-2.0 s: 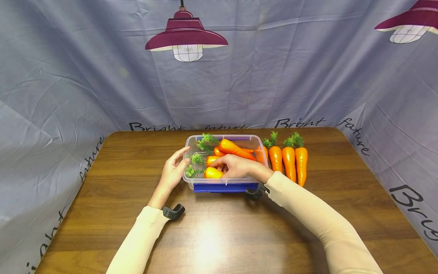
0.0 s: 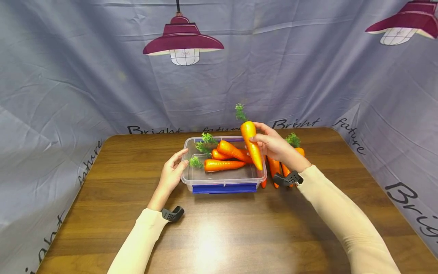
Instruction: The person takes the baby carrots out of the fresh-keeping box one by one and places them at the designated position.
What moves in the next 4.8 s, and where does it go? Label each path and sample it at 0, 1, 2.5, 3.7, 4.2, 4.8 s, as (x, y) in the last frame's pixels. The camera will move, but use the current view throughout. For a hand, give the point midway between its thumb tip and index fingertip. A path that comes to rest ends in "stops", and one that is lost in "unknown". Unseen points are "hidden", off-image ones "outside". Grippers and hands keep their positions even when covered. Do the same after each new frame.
orange carrot with green top: (251, 142) (313, 152) (313, 164) stops
right hand: (255, 131) (316, 143) (320, 155) (325, 151) (309, 133) (248, 132)

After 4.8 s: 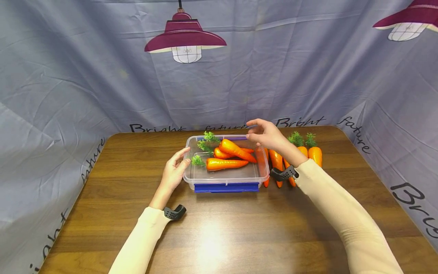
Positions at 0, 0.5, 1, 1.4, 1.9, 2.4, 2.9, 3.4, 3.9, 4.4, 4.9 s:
orange carrot with green top: (235, 150) (235, 150) (234, 152) (235, 153) (243, 139) (283, 139) (312, 178) (317, 210) (315, 214) stops
right hand: (251, 130) (231, 142) (230, 146) (231, 147) (243, 128) (285, 124) (316, 163) (317, 192) (319, 197) (322, 195) (327, 186)

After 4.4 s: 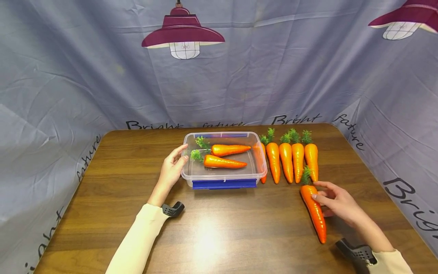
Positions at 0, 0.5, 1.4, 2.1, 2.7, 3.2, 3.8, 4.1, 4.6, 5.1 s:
orange carrot with green top: (222, 162) (222, 162) (222, 162) (221, 164) (219, 168) (219, 169) (222, 158) (240, 141) (290, 155) (323, 184)
right hand: (318, 191) (323, 182) (248, 140) (216, 154) (212, 168) (213, 169) (217, 150) (240, 128) (292, 140) (324, 167)

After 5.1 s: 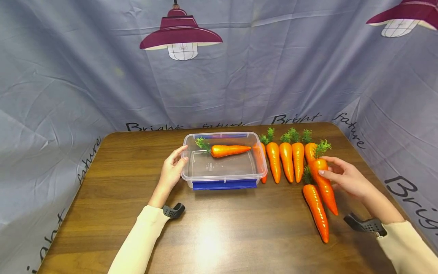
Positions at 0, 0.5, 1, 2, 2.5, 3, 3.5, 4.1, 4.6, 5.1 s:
orange carrot with green top: (324, 183) (334, 196) (335, 203) stops
right hand: (324, 166) (335, 181) (336, 186) (338, 189) (337, 190) (343, 173) (289, 139) (231, 144) (222, 147) (222, 154)

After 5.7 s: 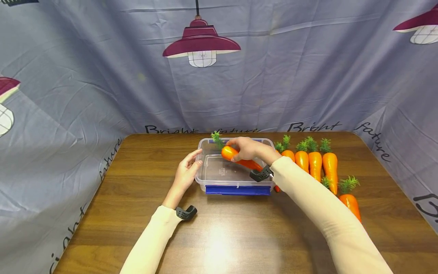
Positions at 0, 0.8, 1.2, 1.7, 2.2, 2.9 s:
orange carrot with green top: (239, 158) (323, 162) (352, 175) (382, 195) (382, 218) hidden
right hand: (233, 152) (317, 151) (349, 161) (385, 181) (388, 201) unknown

